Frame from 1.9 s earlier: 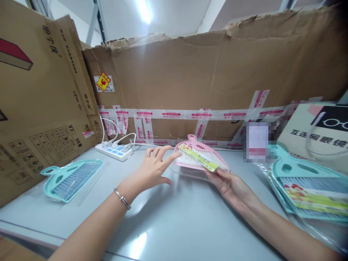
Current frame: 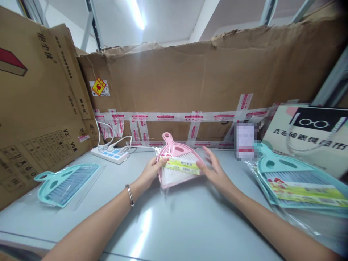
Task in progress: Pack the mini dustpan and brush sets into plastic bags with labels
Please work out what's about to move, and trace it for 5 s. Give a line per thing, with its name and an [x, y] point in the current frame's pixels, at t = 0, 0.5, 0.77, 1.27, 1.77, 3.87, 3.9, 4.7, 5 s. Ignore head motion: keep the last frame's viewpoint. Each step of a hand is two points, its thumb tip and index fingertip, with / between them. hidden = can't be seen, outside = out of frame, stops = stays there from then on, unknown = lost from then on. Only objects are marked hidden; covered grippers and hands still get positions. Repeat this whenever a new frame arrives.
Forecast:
pink dustpan: [179, 161] [180, 157] [178, 166] [179, 160] [207, 137] [148, 168] [148, 167] [149, 173] [149, 173]
pink brush with white bristles: [178, 154] [177, 152] [174, 160] [175, 157] [204, 136] [180, 169] stops
clear plastic bag: [181, 167] [182, 162] [183, 169] [182, 164] hidden [115, 154] stops
yellow-green paper label: [181, 165] [186, 159] [185, 165] [186, 161] hidden [237, 196] stops
teal dustpan: [295, 180] [295, 180] [295, 180] [295, 180] [295, 180] [295, 180] [295, 180] [292, 173] [211, 167]
teal brush with blue bristles: [293, 174] [293, 174] [293, 174] [293, 174] [293, 174] [293, 174] [293, 174] [290, 167] [210, 162]
clear plastic bag: [298, 196] [298, 196] [298, 196] [298, 196] [298, 196] [298, 196] [298, 196] [300, 190] [224, 180]
yellow-green paper label: [303, 191] [303, 191] [303, 191] [303, 191] [303, 191] [303, 191] [303, 191] [298, 187] [224, 178]
left hand: [169, 158]/[170, 157] [177, 163]/[175, 155] [158, 146]/[162, 148] [160, 161]/[157, 156] unknown
right hand: [197, 164]/[197, 152] [194, 162]/[194, 162] [191, 166]/[191, 163] [191, 162]/[195, 159] [218, 150]/[218, 150] unknown

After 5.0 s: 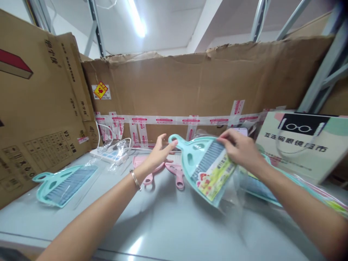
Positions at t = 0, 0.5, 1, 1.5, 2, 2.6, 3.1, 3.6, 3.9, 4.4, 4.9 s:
teal dustpan: [206, 167] [172, 170] [174, 163] [175, 162] [179, 162] [182, 167] [186, 164] [201, 157] [193, 163] [180, 171] [166, 177]
teal brush with blue bristles: [204, 162] [170, 166] [172, 161] [174, 160] [178, 161] [180, 164] [184, 163] [200, 155] [191, 160] [179, 166] [171, 174]
clear plastic bag: [216, 178] [182, 176] [181, 166] [180, 164] [183, 165] [185, 170] [184, 164] [113, 144] [110, 157] stops
yellow-green paper label: [216, 176] [181, 174] [186, 166] [210, 161] [214, 165] [221, 172] stops
left hand: [175, 144]/[170, 138] [150, 146]/[148, 149] [151, 150]/[149, 152] [151, 149]/[150, 152] [156, 151]/[155, 153] [162, 161]/[161, 151] [173, 172]/[173, 170] [104, 149]/[96, 142] [156, 156]/[156, 140] [173, 171]/[175, 157] [170, 171]/[169, 149]
right hand: [220, 139]/[221, 141] [198, 160]/[201, 153] [195, 161]/[194, 164] [211, 158]/[215, 161] [197, 161]/[194, 160] [194, 163]/[193, 162] [203, 156]/[201, 157] [216, 153]/[215, 153] [205, 156]/[203, 156] [178, 171]/[174, 161] [171, 165]/[173, 169]

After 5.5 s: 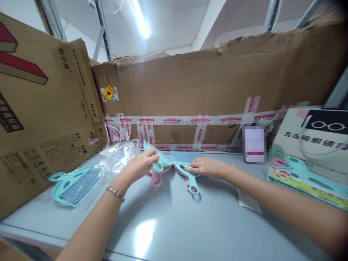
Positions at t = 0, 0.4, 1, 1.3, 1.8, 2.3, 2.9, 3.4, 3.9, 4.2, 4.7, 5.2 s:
teal dustpan: [310, 186] [310, 186] [305, 191] [261, 165] [185, 171] [185, 169] [186, 167] [194, 165] [227, 151] [229, 145] [200, 162] [153, 145]
teal brush with blue bristles: [308, 183] [308, 183] [303, 186] [259, 160] [183, 167] [182, 165] [183, 164] [191, 162] [224, 149] [225, 143] [194, 161] [206, 136]
clear plastic bag: [312, 193] [312, 193] [311, 204] [269, 184] [191, 179] [193, 176] [191, 173] [195, 170] [125, 149] [130, 152] [119, 158] [119, 158]
yellow-green paper label: [304, 186] [304, 186] [305, 187] [262, 164] [181, 168] [184, 169] [185, 168] [194, 165] [180, 156] stops
left hand: [149, 163]/[155, 167] [146, 167]/[157, 167] [161, 161]/[167, 161] [172, 157]/[174, 154] [165, 151]/[167, 160] [159, 147]/[161, 148] [157, 149]/[158, 152] [174, 158]/[171, 160] [117, 150]/[114, 146] [132, 145]/[128, 138] [178, 164]/[176, 153] [152, 145]/[143, 141]
right hand: [195, 168]/[184, 172] [242, 165]/[233, 161] [336, 183]/outside [292, 150]/[297, 153] [199, 155]/[201, 150] [207, 167]/[206, 164] [202, 165]/[204, 168] [207, 162]/[211, 160] [243, 149]/[251, 145] [243, 147]/[254, 145] [217, 156]/[218, 149] [213, 146]/[205, 146]

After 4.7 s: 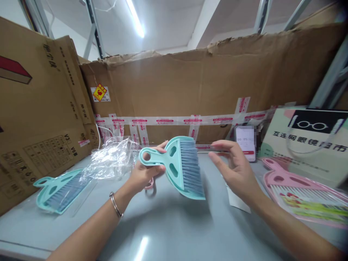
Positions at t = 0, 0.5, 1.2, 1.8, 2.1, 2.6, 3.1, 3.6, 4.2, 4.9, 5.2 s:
teal dustpan: [182, 166] [133, 150] [146, 162] stops
teal brush with blue bristles: [181, 163] [194, 138] [187, 162] stops
pink dustpan: [300, 191] [300, 191] [300, 191] [296, 192] [292, 189] [185, 155] [168, 150] [173, 155] [183, 158] [197, 156] [208, 148]
pink brush with white bristles: [297, 187] [297, 187] [297, 187] [294, 187] [290, 184] [183, 151] [166, 148] [171, 152] [181, 155] [195, 154] [206, 146]
clear plastic bag: [306, 201] [306, 201] [306, 201] [304, 206] [303, 204] [192, 163] [177, 156] [182, 161] [187, 160] [155, 138] [126, 147]
yellow-green paper label: [314, 206] [314, 206] [314, 206] [308, 203] [313, 213] [199, 169] [187, 152] [195, 159] [210, 162] stops
left hand: [166, 167]/[164, 155] [141, 148]/[132, 143] [143, 167]/[149, 170] [150, 159]/[155, 156] [151, 158]/[156, 155] [170, 152]/[163, 143] [161, 150]/[159, 150] [166, 156]/[162, 151] [174, 164]/[168, 152] [142, 148]/[140, 150] [114, 147]/[111, 142]
right hand: [205, 157]/[206, 150] [202, 147]/[195, 147] [196, 157]/[189, 154] [313, 183]/[332, 191] [325, 178]/[347, 178] [201, 132]/[201, 129] [197, 156]/[204, 151] [195, 162]/[198, 163] [195, 162]/[194, 163] [210, 153]/[212, 155] [220, 150]/[223, 150]

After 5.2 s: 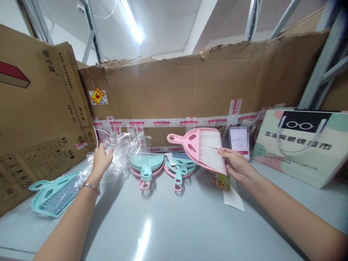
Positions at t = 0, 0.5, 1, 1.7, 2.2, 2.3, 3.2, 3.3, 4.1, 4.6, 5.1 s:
pink dustpan: [202, 149] [172, 166] [150, 149] [148, 179] [172, 205] [173, 207] [173, 206] [174, 207] [183, 206] [192, 209] [189, 213]
pink brush with white bristles: [200, 146] [170, 163] [221, 148] [215, 152] [213, 153] [205, 157] [234, 142] [229, 160] [180, 195] [190, 198] [188, 201]
clear plastic bag: [124, 149] [105, 162] stops
left hand: [112, 149]/[109, 144] [159, 163]/[159, 152] [137, 146]/[137, 138] [140, 148]/[144, 148] [167, 166]/[171, 168] [167, 167]/[170, 167] [169, 170]/[172, 168] [169, 169]/[173, 168] [178, 170]/[177, 175] [185, 173]/[187, 177] [183, 176]/[182, 182]
right hand: [215, 150]/[218, 151] [201, 153]/[202, 149] [213, 145]/[216, 144] [219, 145]/[218, 147] [219, 143]/[230, 148] [213, 147]/[225, 147] [236, 135]/[231, 138] [216, 147]/[211, 153] [185, 175]/[191, 180] [186, 169]/[181, 172] unknown

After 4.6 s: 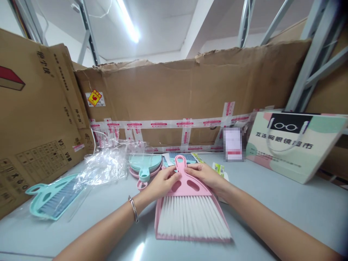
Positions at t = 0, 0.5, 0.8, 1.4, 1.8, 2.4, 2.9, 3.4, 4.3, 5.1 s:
pink dustpan: [188, 207] [186, 210] [185, 208] [181, 206] [182, 206] [181, 200] [168, 173] [170, 172] [173, 173] [181, 170]
pink brush with white bristles: [186, 196] [184, 199] [183, 197] [179, 196] [180, 196] [179, 191] [166, 167] [167, 165] [170, 165] [177, 163]
yellow-green paper label: [198, 159] [198, 159] [198, 159] [199, 161] [206, 159] [220, 153] [195, 162] [178, 176] [177, 177] [186, 172]
left hand: [182, 174]/[183, 177] [180, 176]/[179, 182] [179, 175]/[181, 177] [175, 175]/[176, 174] [175, 174]/[176, 175] [174, 174]/[174, 179] [154, 157]/[155, 154] [157, 158]/[152, 152] [171, 170]/[165, 154] [149, 160]/[148, 162]

